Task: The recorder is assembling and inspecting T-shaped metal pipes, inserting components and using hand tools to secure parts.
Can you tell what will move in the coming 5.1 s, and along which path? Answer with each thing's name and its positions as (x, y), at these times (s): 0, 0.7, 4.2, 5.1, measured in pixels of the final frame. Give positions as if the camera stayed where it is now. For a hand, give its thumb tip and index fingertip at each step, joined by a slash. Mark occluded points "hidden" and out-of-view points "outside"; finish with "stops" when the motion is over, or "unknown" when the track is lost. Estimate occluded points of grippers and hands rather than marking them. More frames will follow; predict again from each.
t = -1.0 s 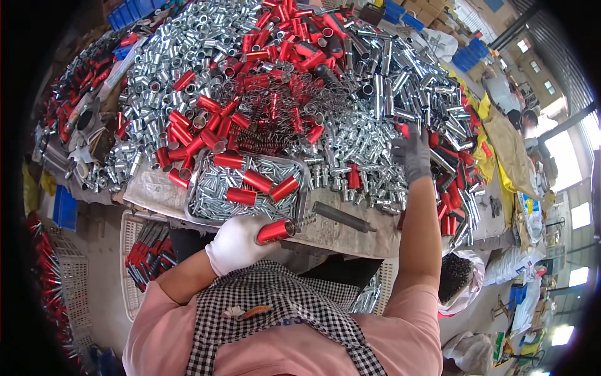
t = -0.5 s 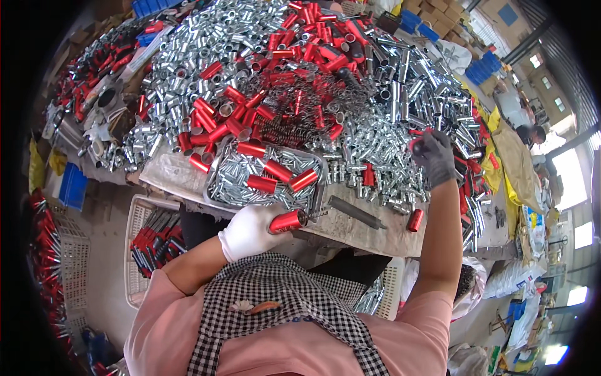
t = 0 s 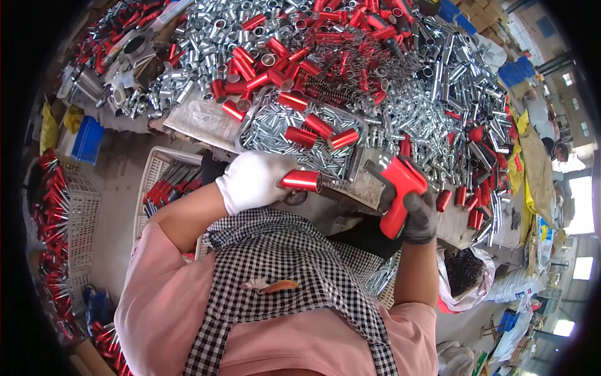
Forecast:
red metal tube with nozzle and spring: (300, 180) (293, 230) (293, 149) hidden
red pistol-grip handle: (401, 190) (362, 222) (323, 203) hidden
left hand: (292, 186)/(290, 174) (271, 250)/(268, 240) (263, 90)/(270, 72) (308, 204)/(314, 184)
right hand: (413, 202)/(398, 164) (357, 240)/(333, 233) (298, 212)/(307, 163) (344, 188)/(341, 163)

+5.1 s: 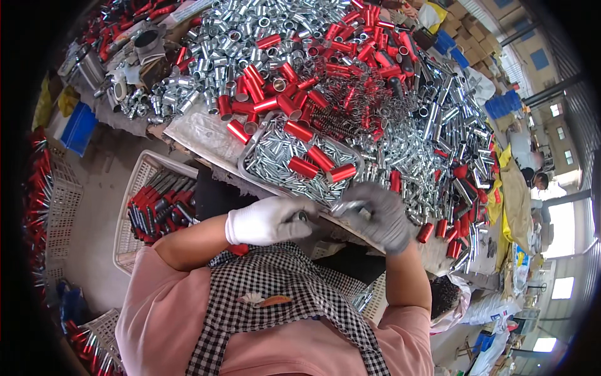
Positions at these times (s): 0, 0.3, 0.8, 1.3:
silver metal sleeve: (300, 216) (286, 218) (269, 198) (276, 202)
small silver metal insert: (347, 207) (323, 202) (283, 195) (291, 198)
left hand: (309, 233)/(314, 214) (299, 234)/(306, 206) (278, 213)/(285, 189) (282, 219)/(290, 196)
right hand: (342, 220)/(342, 198) (307, 234)/(295, 212) (316, 115)/(311, 70) (356, 68)/(358, 65)

